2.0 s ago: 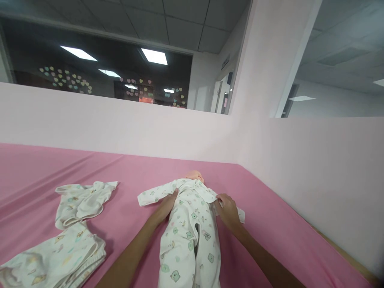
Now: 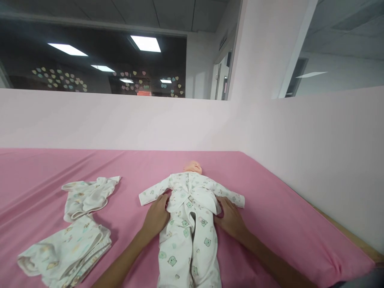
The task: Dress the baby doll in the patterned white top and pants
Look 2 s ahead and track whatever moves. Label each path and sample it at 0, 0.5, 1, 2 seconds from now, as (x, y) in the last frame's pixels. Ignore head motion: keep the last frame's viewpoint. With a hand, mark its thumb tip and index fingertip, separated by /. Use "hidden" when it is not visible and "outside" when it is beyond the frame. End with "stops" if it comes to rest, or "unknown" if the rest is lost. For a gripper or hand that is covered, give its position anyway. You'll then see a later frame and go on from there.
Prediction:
left hand: (167, 207)/(172, 199) (162, 217)/(164, 222) (180, 210)/(181, 209) (172, 218)/(173, 217)
right hand: (215, 213)/(213, 201) (218, 218)/(223, 225) unknown

